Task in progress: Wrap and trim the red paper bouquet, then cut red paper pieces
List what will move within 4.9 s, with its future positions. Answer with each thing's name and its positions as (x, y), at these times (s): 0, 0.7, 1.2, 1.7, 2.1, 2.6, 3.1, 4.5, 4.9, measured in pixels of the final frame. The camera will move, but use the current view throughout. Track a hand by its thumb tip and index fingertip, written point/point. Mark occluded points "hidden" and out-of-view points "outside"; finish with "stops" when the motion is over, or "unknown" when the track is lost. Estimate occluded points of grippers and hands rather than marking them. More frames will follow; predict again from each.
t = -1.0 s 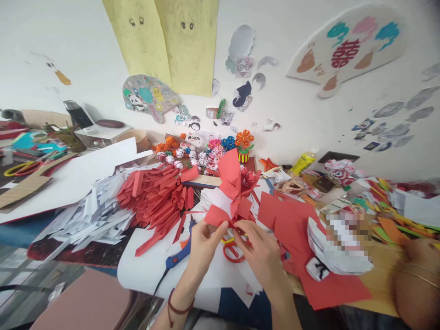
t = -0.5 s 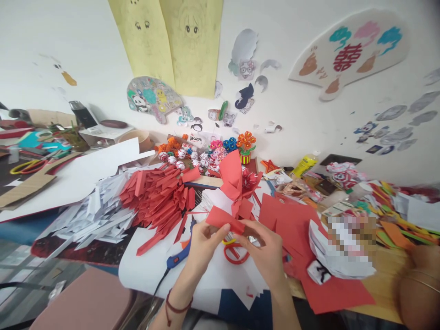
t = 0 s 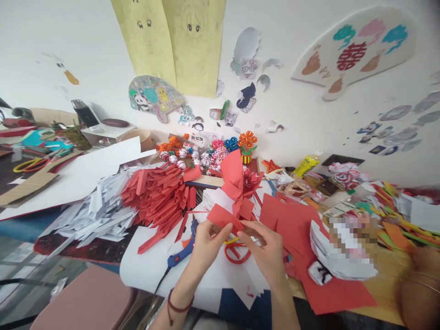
small red paper piece: (225, 218) (236, 209) (239, 213) (241, 211) (240, 209) (246, 216) (241, 209) (246, 186) (259, 179)
left hand: (234, 224)/(232, 228) (233, 224)/(234, 227) (232, 224)/(233, 227) (230, 221)/(235, 218) (230, 222)/(235, 222) (238, 226)/(238, 225) (232, 221)/(232, 227) (245, 200)/(244, 202) (253, 192)/(254, 196)
right hand: (238, 231)/(239, 224) (239, 223)/(240, 222) (239, 225)/(240, 226) (236, 225)/(234, 224) (239, 222)/(236, 223) (237, 227)/(233, 228) (236, 229)/(234, 231) (250, 204)/(248, 204) (258, 198)/(256, 199)

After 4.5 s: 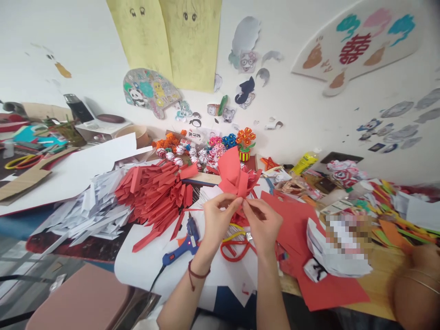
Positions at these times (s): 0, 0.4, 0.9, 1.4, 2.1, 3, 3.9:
small red paper piece: (242, 184) (255, 177) (252, 181) (235, 187) stops
left hand: (241, 199)/(240, 201) (249, 190)/(250, 195) (248, 192)/(246, 195) (245, 202)/(241, 195) (243, 204)/(241, 208) (240, 204)/(238, 211) (241, 202)/(238, 207)
right hand: (245, 203)/(244, 203) (254, 197)/(252, 198) (251, 198)/(252, 199) (250, 207)/(245, 198) (249, 209)/(245, 204) (245, 204)/(242, 206) (239, 209)/(242, 203)

